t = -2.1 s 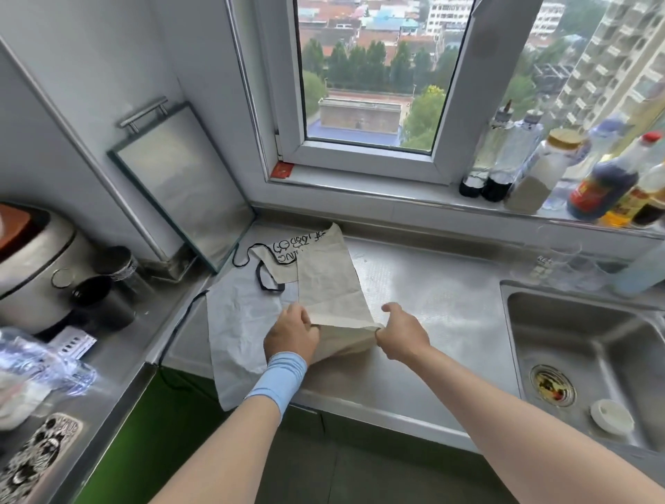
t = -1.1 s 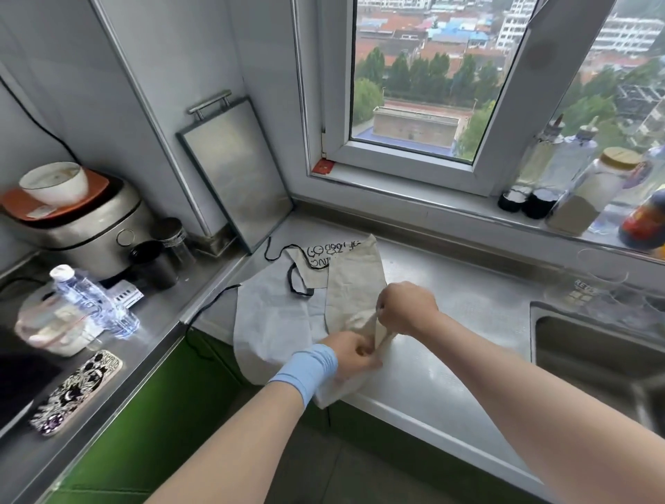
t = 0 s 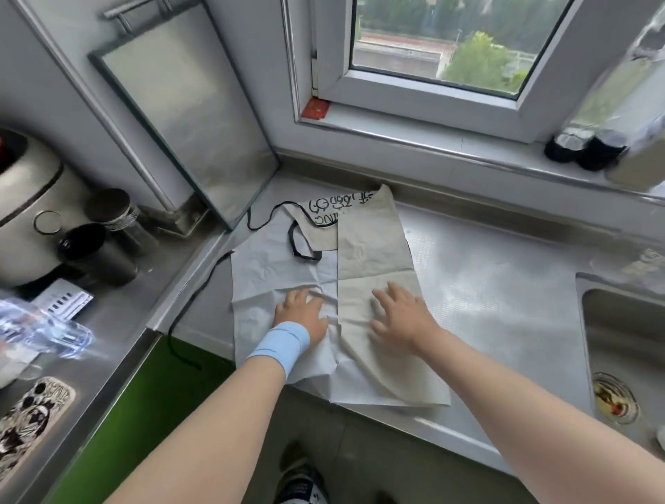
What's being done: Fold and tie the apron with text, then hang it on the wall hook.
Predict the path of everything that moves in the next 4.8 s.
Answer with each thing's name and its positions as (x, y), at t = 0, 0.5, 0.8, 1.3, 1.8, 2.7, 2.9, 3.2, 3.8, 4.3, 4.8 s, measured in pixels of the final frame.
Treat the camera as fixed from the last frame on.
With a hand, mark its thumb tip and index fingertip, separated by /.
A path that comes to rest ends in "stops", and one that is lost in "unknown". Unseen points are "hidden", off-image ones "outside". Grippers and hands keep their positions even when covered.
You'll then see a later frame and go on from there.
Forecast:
beige apron with black text and straps: (335, 301) (339, 307) (339, 313) (330, 314) (327, 306) (332, 331) (329, 327) (319, 319) (307, 305) (305, 315) (320, 316)
left hand: (325, 317)/(321, 299) (365, 336)/(360, 347) (345, 379)/(341, 397) (288, 416)/(293, 422) (296, 361)/(294, 342) (278, 450)/(284, 435) (288, 398)/(288, 395) (247, 322)/(245, 320) (235, 263)/(227, 270) (225, 337)/(219, 332) (245, 350)/(241, 310)
right hand: (372, 322)/(375, 291) (383, 368)/(377, 333) (389, 376)/(378, 346) (334, 425)/(318, 382) (337, 367)/(329, 358) (343, 420)/(328, 418) (329, 370)/(317, 363) (330, 322)/(317, 296) (297, 300)/(302, 258) (311, 330)/(311, 289) (314, 384)/(301, 371)

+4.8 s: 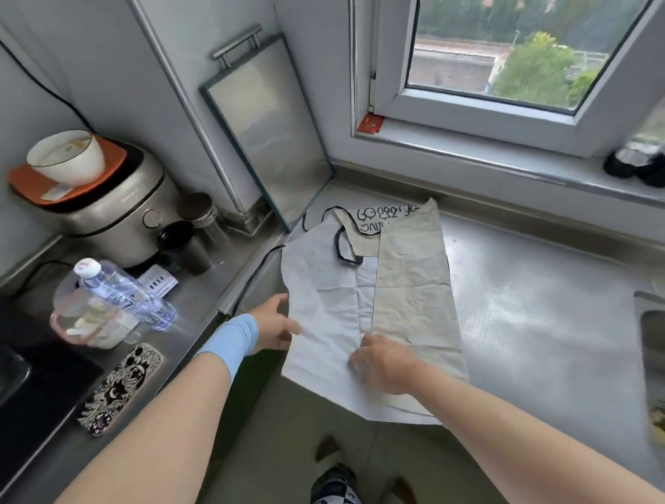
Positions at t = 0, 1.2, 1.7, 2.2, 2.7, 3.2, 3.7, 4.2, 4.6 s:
beige apron with black text and straps: (369, 312) (387, 310) (383, 286) (386, 279) (385, 275) (385, 284) (383, 290) (382, 283) (380, 301)
left hand: (305, 334)/(300, 301) (378, 294)/(380, 277) (370, 236)/(378, 236) (380, 253)/(375, 222) (387, 258)/(386, 220) (377, 257)/(382, 245) (369, 395)/(375, 339) (353, 345)/(357, 351) (350, 283)/(343, 285)
right hand: (361, 372)/(349, 360) (430, 300)/(426, 296) (412, 234)/(413, 226) (493, 250)/(498, 247) (398, 265)/(406, 242) (402, 270)/(400, 242) (380, 375)/(376, 330) (397, 365)/(388, 346) (415, 294)/(409, 295)

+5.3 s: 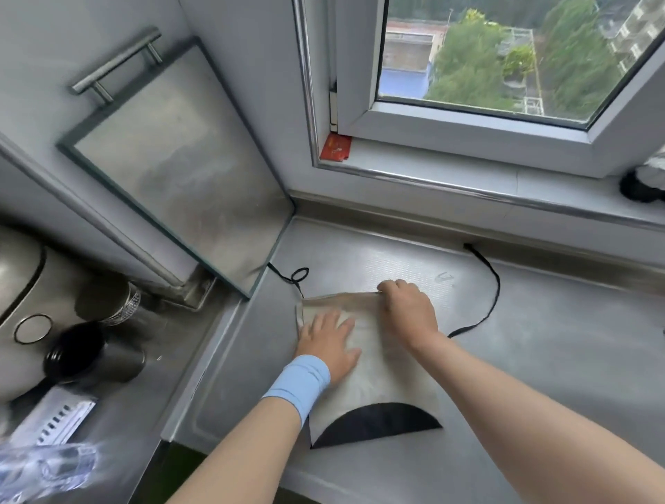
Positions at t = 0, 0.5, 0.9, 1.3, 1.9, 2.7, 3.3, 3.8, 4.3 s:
beige apron with black text and straps: (369, 369) (364, 366) (364, 373) (365, 372) (369, 358) (375, 346) (381, 333) (375, 333) (374, 332)
left hand: (357, 346)/(353, 315) (353, 359)/(343, 318) (361, 401)/(353, 362) (365, 440)/(356, 382) (349, 449)/(358, 415) (339, 354)/(331, 353) (373, 341)/(376, 313) (359, 339)/(357, 308) (358, 362)/(353, 336)
right hand: (394, 308)/(382, 296) (385, 344)/(375, 324) (374, 403)/(371, 357) (390, 436)/(381, 378) (398, 426)/(400, 423) (422, 337)/(418, 338) (417, 313)/(431, 313) (389, 338)/(395, 302) (418, 375)/(397, 327)

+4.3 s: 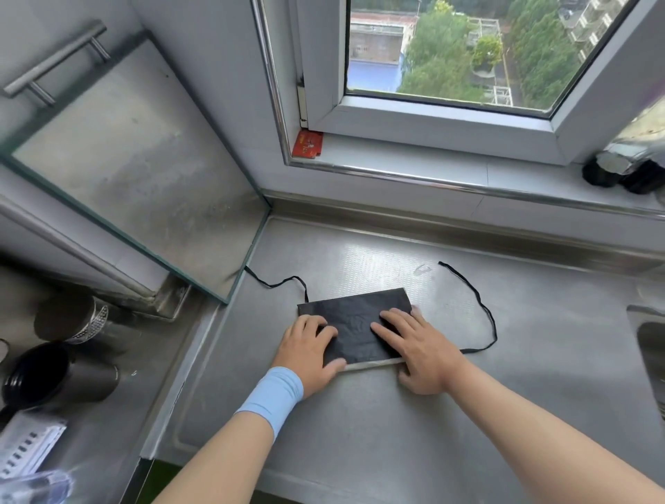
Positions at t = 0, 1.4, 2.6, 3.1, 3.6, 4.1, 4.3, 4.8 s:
beige apron with black text and straps: (356, 329) (355, 350) (362, 330) (358, 335) (363, 334) (359, 330) (358, 325) (365, 314)
left hand: (341, 361)/(335, 335) (327, 394)/(336, 331) (343, 351)/(339, 350) (329, 338)/(323, 338) (336, 340)/(345, 334) (337, 343)/(331, 336) (330, 318)/(324, 322) (342, 307)/(356, 297)
right hand: (401, 369)/(379, 322) (387, 366)/(373, 352) (388, 347)/(402, 346) (390, 330)/(398, 331) (405, 352)/(390, 346) (393, 338)/(396, 341) (387, 313)/(393, 315) (388, 306)/(389, 302)

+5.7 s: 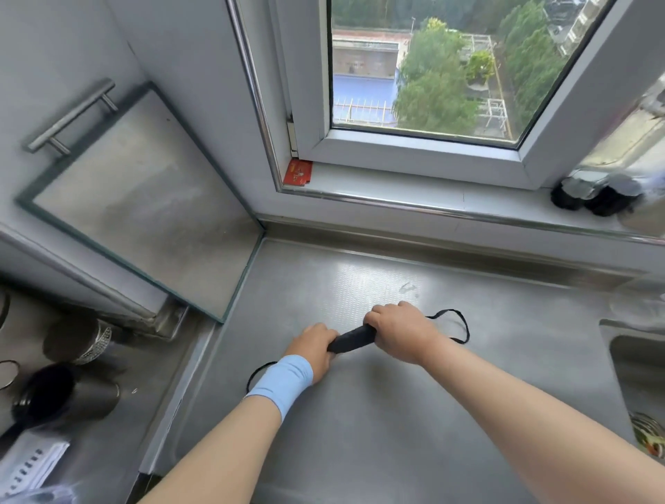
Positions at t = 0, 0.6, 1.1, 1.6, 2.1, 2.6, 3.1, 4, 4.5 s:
beige apron with black text and straps: (352, 339) (343, 335) (297, 306) (270, 273) (255, 269) (262, 213) (237, 226) (309, 278) (274, 219)
left hand: (329, 346)/(337, 343) (336, 379)/(342, 356) (310, 325)/(322, 295) (279, 273)/(291, 265) (288, 301)/(301, 266) (289, 248)/(285, 219) (255, 236)/(247, 216) (296, 252)/(293, 279) (253, 203)/(279, 227)
right hand: (376, 328)/(368, 323) (380, 305)/(366, 275) (330, 277)/(309, 242) (271, 249)/(271, 255) (252, 235)/(246, 254) (278, 228)/(254, 238) (286, 262)/(289, 276) (288, 223)/(282, 236) (260, 306)/(245, 298)

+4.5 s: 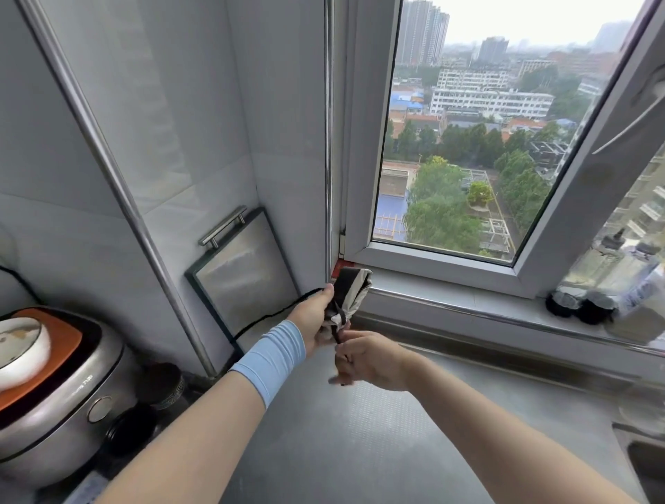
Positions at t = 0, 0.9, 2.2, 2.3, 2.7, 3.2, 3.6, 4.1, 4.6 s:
beige apron with black text and straps: (348, 298) (354, 353) (377, 401) (372, 409) (364, 432) (359, 445) (363, 445) (374, 449) (375, 446)
left hand: (334, 287)/(347, 304) (338, 333)/(339, 342) (371, 393)/(374, 407) (367, 402)/(371, 418) (349, 432)/(357, 432) (353, 426)/(359, 425) (358, 425)/(359, 431) (372, 443)/(374, 443) (371, 438)/(375, 426)
right hand: (337, 356)/(324, 351) (368, 332)/(367, 339) (385, 385)/(374, 382) (377, 403)/(374, 403) (357, 471)/(348, 443) (356, 428)/(367, 423) (364, 432)/(366, 432) (377, 434)/(376, 434) (379, 441)/(378, 451)

